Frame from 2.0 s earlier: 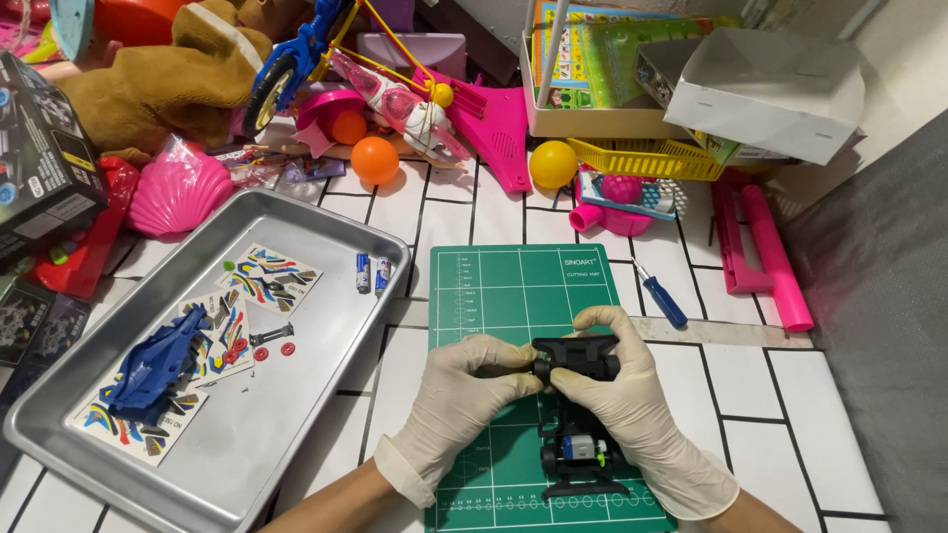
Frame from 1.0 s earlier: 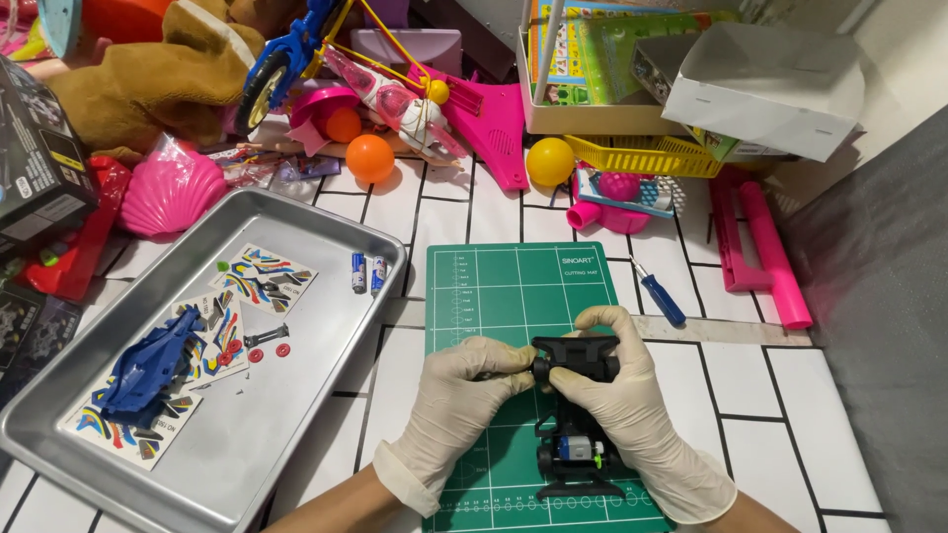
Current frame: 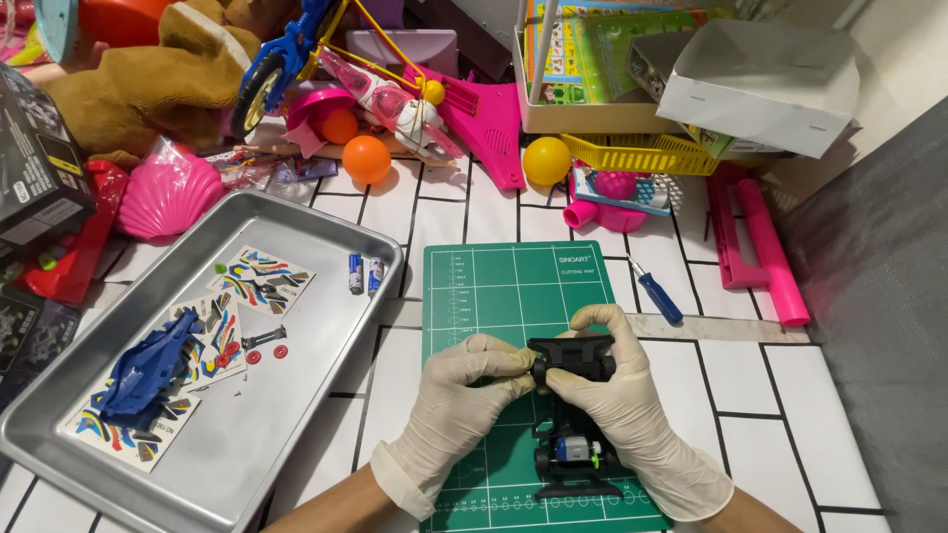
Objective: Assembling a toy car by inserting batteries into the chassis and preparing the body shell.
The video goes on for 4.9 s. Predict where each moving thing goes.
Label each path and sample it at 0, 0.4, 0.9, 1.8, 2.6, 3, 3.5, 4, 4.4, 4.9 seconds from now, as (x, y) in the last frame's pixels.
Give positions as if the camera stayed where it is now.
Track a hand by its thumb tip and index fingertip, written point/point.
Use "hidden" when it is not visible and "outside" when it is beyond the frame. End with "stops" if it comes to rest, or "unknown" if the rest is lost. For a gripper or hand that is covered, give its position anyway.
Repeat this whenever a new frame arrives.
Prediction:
black toy car chassis: (573, 415) (572, 396) (542, 392) (545, 386) stops
left hand: (535, 384)/(530, 371) (533, 361)/(535, 332) (525, 348)/(518, 315) (530, 345)/(504, 295) (527, 345)/(503, 299) (519, 350)/(496, 292) (516, 348)/(506, 306) (542, 383)/(521, 325) stops
right hand: (547, 376)/(572, 330) (564, 349)/(581, 310) (579, 332)/(568, 304) (576, 342)/(580, 295) (569, 339)/(582, 293) (563, 342)/(576, 306) (565, 345)/(568, 323) (550, 356)/(554, 319) (551, 348)/(546, 331) (551, 347)/(547, 334)

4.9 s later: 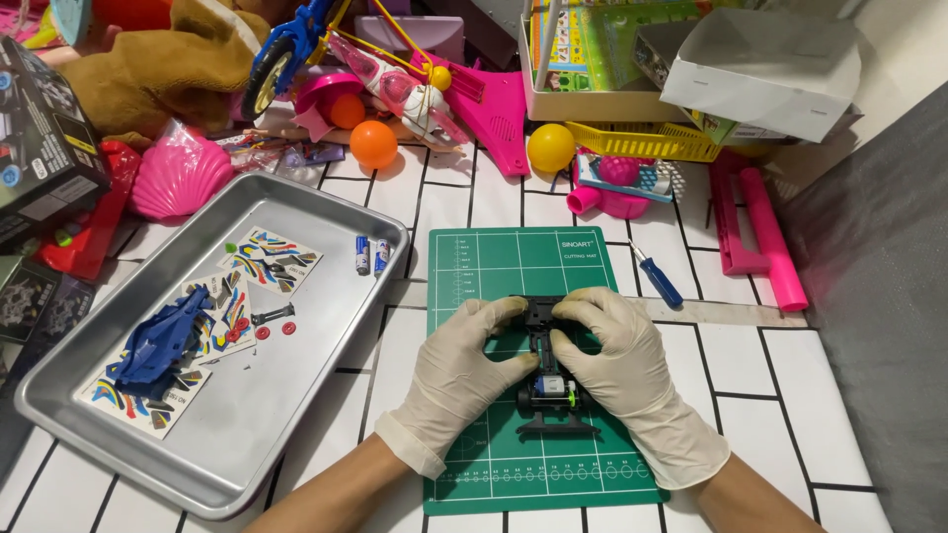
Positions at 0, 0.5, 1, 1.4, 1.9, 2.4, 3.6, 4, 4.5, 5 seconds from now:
blue and white AA battery: (361, 255) (361, 255) (361, 250) (360, 247) (514, 320) (550, 338) (571, 319) (562, 345) (557, 342) (555, 341)
left hand: (541, 358)/(521, 302) (433, 286)/(433, 242) (375, 262)/(355, 235) (359, 249)/(338, 231) (497, 313)/(513, 280) (537, 322)/(541, 308) (558, 391)/(545, 346) (557, 414)/(559, 364) stops
right hand: (553, 328)/(550, 315) (590, 312)/(591, 283) (594, 314)/(593, 286) (594, 315)/(593, 288) (589, 330)/(578, 308) (566, 359)/(565, 341) (584, 342)/(589, 334) (572, 371)/(571, 356) (567, 369)/(566, 360) (571, 367)/(562, 357)

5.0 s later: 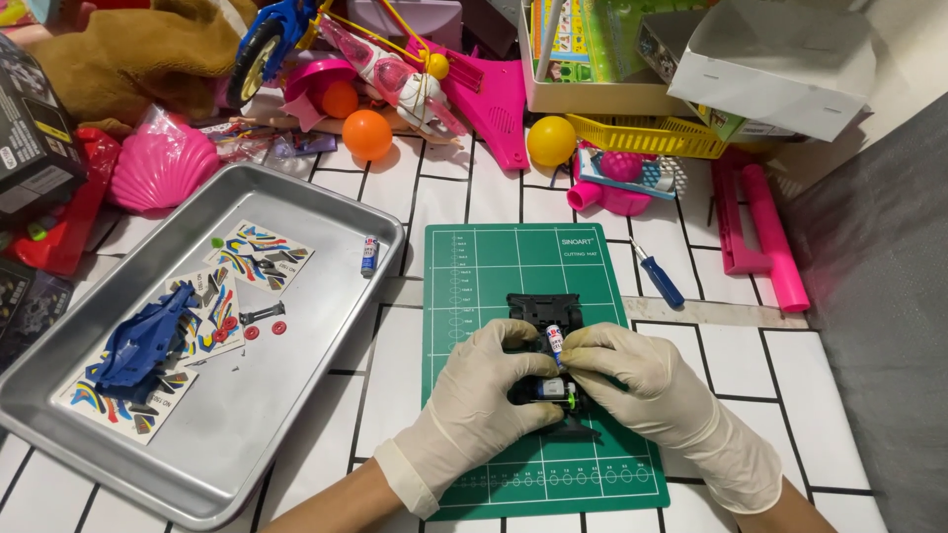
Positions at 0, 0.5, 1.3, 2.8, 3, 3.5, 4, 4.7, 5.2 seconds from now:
blue and white AA battery: (369, 256) (369, 256) (369, 256) (369, 256) (369, 249) (485, 325) (562, 341) (553, 344) (540, 343)
left hand: (559, 416)/(556, 367) (559, 421)/(546, 363) (558, 412)/(559, 352) (387, 265)/(374, 233) (378, 269)/(365, 228) (469, 348)/(491, 307) (538, 344)/(562, 315) (537, 385)/(510, 286) (537, 412)/(527, 357)
right hand: (571, 370)/(562, 360) (567, 367)/(561, 367) (586, 368)/(557, 367) (587, 347)/(564, 357) (594, 342)/(571, 352) (592, 337)/(578, 333) (587, 364)/(579, 328) (583, 356)/(563, 337) (562, 365)/(545, 348)

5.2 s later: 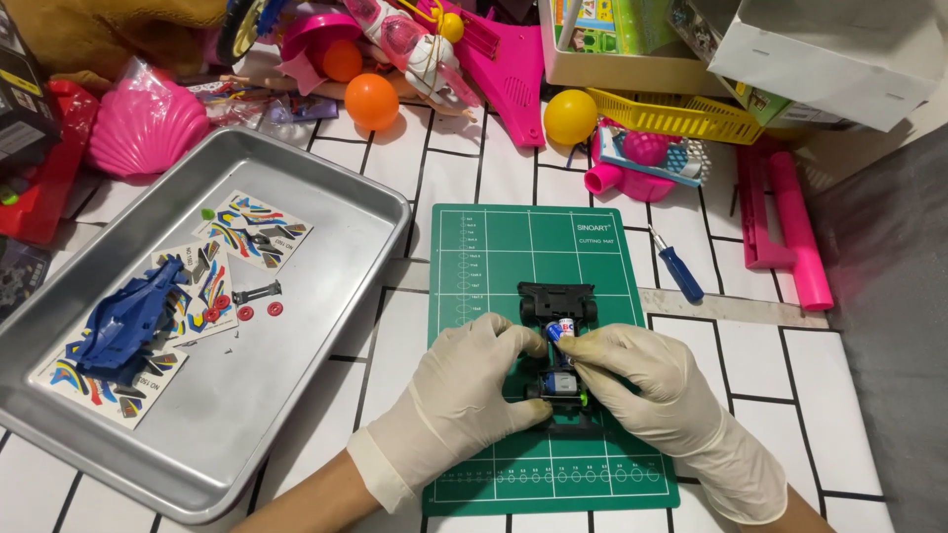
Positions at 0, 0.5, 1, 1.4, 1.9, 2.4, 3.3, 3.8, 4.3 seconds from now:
left hand: (546, 407)/(538, 349) (547, 419)/(539, 347) (548, 421)/(537, 357) (545, 422)/(534, 357) (547, 423)/(532, 358) (546, 420)/(533, 360) (549, 417)/(536, 353) (554, 370)/(521, 324) (560, 362)/(530, 276)
right hand: (577, 361)/(560, 343) (565, 365)/(555, 348) (569, 363)/(558, 360) (563, 362)/(558, 360) (567, 362)/(556, 357) (570, 356)/(550, 355) (590, 347)/(588, 344) (588, 359)/(585, 352) (593, 353)/(583, 349)

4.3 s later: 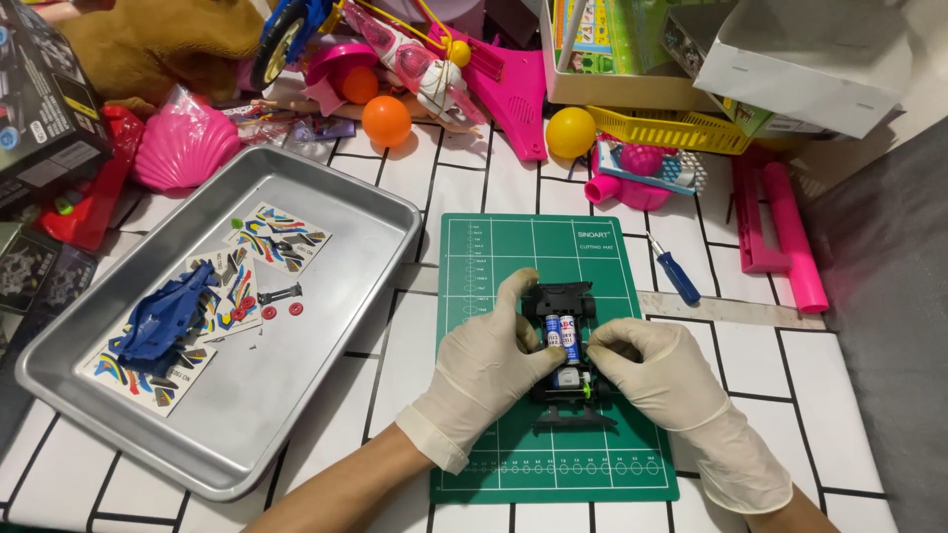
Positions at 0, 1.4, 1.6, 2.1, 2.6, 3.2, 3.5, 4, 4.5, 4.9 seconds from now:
blue and white AA battery: (570, 338) (572, 347) (579, 354) (580, 359) (581, 358) (571, 340) (568, 337) (569, 339) (578, 339) (581, 348)
blue and white AA battery: (554, 336) (554, 346) (562, 351) (562, 357) (564, 356) (553, 337) (550, 334) (553, 335) (561, 339) (565, 349)
left hand: (560, 356)/(531, 276) (581, 367)/(572, 341) (587, 372)/(579, 353) (588, 378)/(577, 361) (590, 377)/(583, 354) (579, 355)/(574, 326) (573, 350)/(569, 325) (572, 349)/(573, 330) (573, 370)/(581, 322) (581, 395)/(584, 322)
right hand: (594, 350)/(584, 347) (606, 332)/(592, 286) (599, 332)/(593, 296) (594, 336)/(591, 308) (595, 336)/(597, 310) (554, 391)/(560, 306) (554, 388)/(558, 304) (559, 390)/(558, 304) (609, 337)/(663, 255) (583, 353)/(592, 307)

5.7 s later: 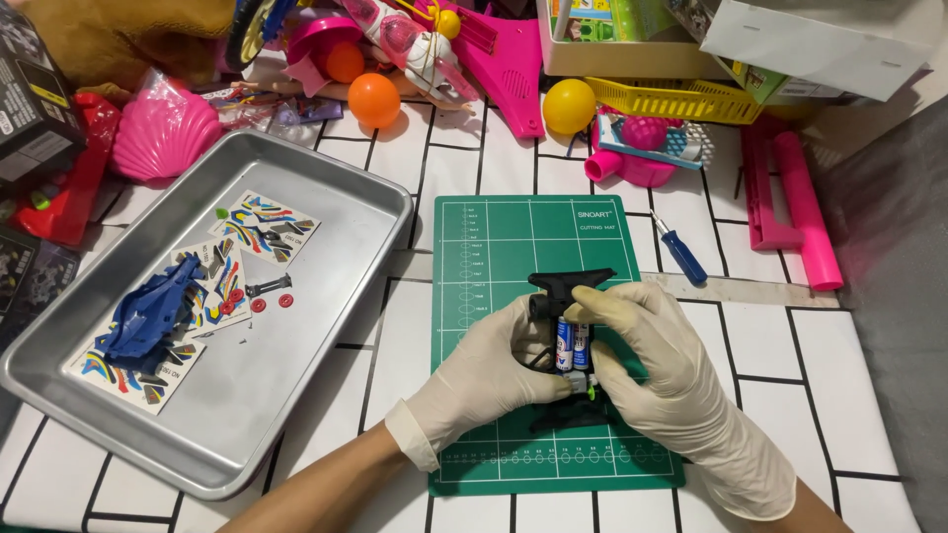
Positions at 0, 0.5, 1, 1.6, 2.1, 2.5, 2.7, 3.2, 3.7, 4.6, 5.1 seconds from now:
left hand: (577, 390)/(577, 313) (578, 389)/(577, 313) (579, 391)/(580, 309) (583, 389)/(580, 310) (574, 382)/(575, 308) (573, 380)/(574, 306) (580, 380)/(575, 307) (577, 380)/(576, 312) (580, 363)/(567, 309) (580, 359)/(572, 300) (568, 351)/(568, 300)
right hand: (605, 336)/(577, 293) (628, 326)/(589, 301) (629, 333)/(597, 291) (638, 334)/(599, 303) (636, 324)/(616, 295) (619, 320)/(594, 308) (631, 323)/(592, 310) (642, 340)/(584, 312) (627, 326)/(589, 313) (578, 337)/(595, 264) (587, 334)/(616, 254)

